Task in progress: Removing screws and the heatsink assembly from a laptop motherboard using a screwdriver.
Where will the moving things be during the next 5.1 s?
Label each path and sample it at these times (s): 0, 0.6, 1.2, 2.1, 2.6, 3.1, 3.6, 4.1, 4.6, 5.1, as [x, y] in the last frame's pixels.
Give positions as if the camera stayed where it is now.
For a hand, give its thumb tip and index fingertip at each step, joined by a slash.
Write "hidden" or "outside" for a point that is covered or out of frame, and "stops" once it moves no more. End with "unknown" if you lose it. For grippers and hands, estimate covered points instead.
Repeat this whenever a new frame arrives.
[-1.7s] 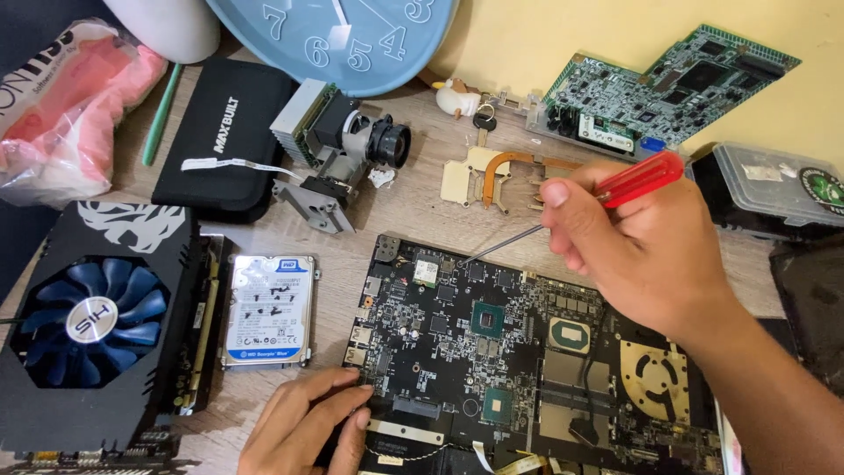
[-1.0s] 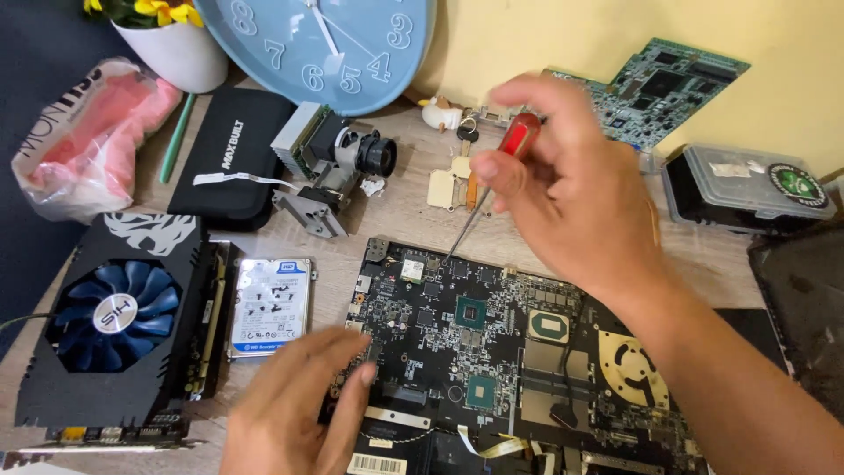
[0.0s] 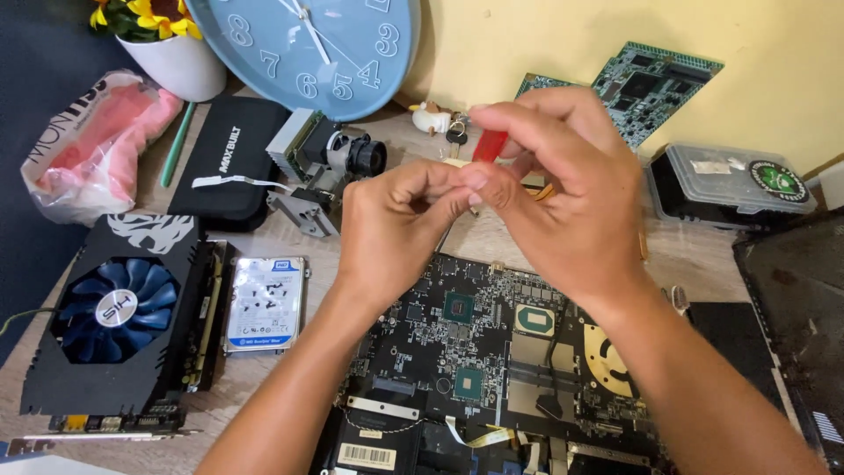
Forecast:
red-handled screwdriver: [475, 178] [497, 183] [477, 174] [510, 190] [749, 319] [776, 357] outside outside outside outside
left hand: [476, 192]/[474, 182] [483, 217]/[474, 227] [476, 218]/[452, 227] [405, 255]/[427, 237] [271, 278]/[265, 281] [242, 310]/[252, 314] [459, 362]/[465, 318] [507, 450]/[551, 364] [526, 403]/[543, 380] [548, 450]/[577, 388]
right hand: [467, 173]/[479, 118] [458, 166]/[456, 113] [442, 169]/[455, 120] [495, 168]/[497, 127] [807, 277]/[824, 269] outside outside outside outside outside

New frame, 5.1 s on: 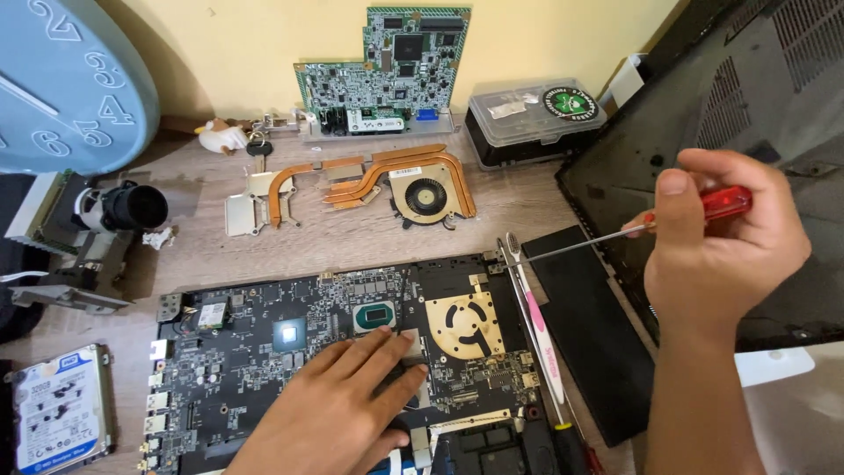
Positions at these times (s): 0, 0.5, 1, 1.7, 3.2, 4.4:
red-handled screwdriver: [640, 228] [669, 225] [650, 227] [642, 225] [686, 249] hidden
left hand: [409, 441]/[422, 370] [417, 423]/[415, 396] [432, 440]/[408, 404] [429, 440]/[410, 401] [416, 430]/[415, 391] [463, 420]/[460, 362]
right hand: [677, 168]/[691, 161] [717, 164]/[730, 157] [687, 166]/[703, 160] [677, 169]/[693, 162] [731, 189]/[750, 168] outside/[532, 470]

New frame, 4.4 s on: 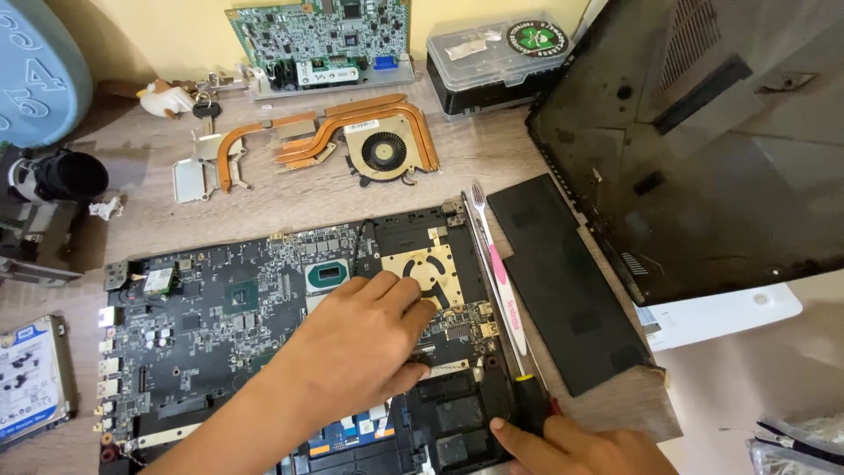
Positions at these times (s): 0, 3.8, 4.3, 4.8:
right hand: outside/[499, 422] [454, 368]/[450, 315] [445, 364]/[453, 315] [462, 373]/[457, 315]

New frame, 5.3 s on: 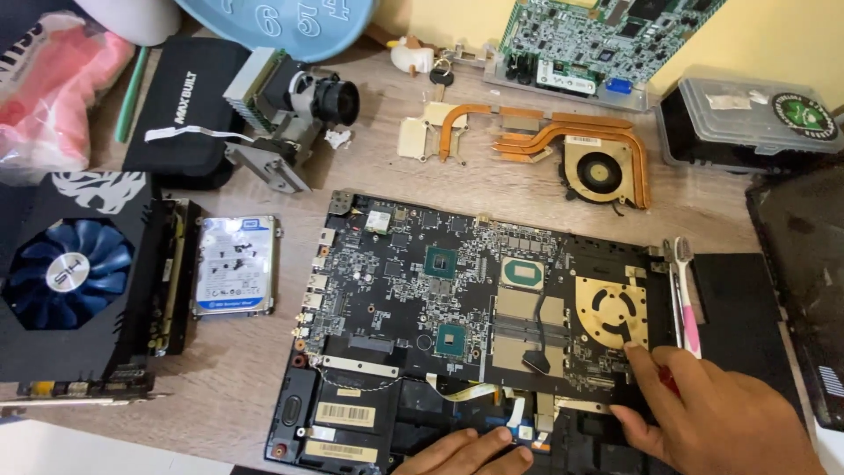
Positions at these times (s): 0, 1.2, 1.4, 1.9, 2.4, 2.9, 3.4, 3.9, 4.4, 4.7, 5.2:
left hand: outside/[533, 459] [308, 378]/[311, 353] [310, 381]/[312, 355] [369, 466]/[324, 367] [307, 369]/[313, 365] [323, 354]/[300, 356] [310, 357]/[300, 353] [310, 362]/[300, 360] [311, 361]/[299, 366] [308, 361]/[303, 361] [305, 361]/[305, 361]

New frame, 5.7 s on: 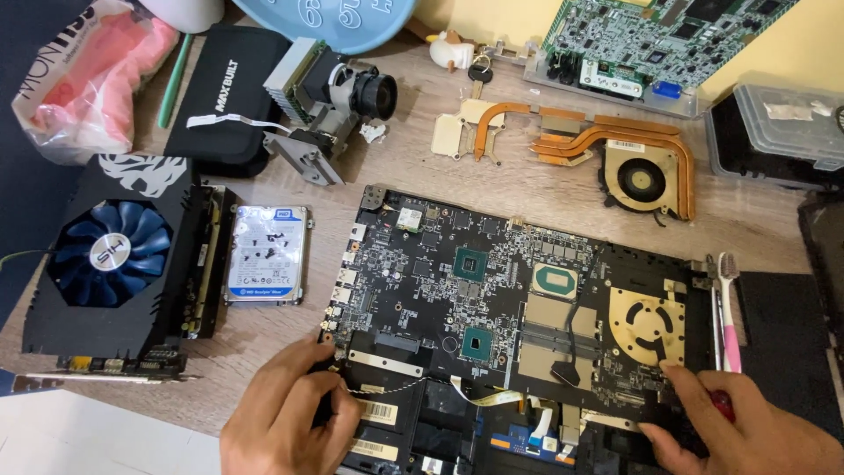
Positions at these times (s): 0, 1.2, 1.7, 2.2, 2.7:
red-handled screwdriver: [723, 405] [712, 404] [714, 405] [837, 419] outside
black laptop motherboard: [512, 306] [508, 306] [506, 308] [482, 303] [463, 302]
left hand: [337, 373]/[340, 385] [349, 334]/[323, 295] [337, 335]/[316, 291] [312, 322]/[297, 284] [311, 311]/[290, 290]
right hand: [651, 431]/[672, 367] [644, 435]/[664, 371] [642, 428]/[668, 371] [779, 424]/[752, 378] outside/[812, 417]

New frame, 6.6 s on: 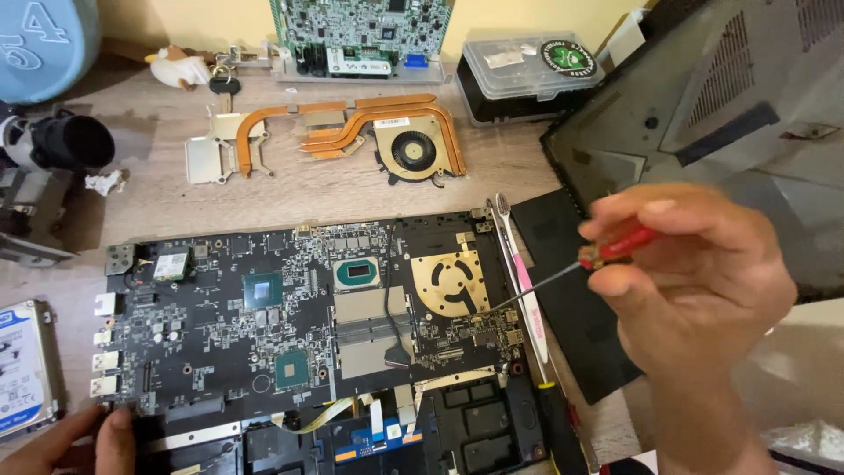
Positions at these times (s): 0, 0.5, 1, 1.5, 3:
red-handled screwdriver: [583, 263] [559, 246] [556, 256] [573, 246] [601, 241]
left hand: [132, 407]/[101, 405] [101, 431]/[66, 375] [532, 289]/[542, 293] [519, 278]/[551, 269] [469, 313]/[494, 312]
right hand: [601, 277]/[651, 213] [582, 220]/[602, 161] [623, 236]/[619, 194] [595, 227]/[616, 137] [615, 216]/[588, 159]

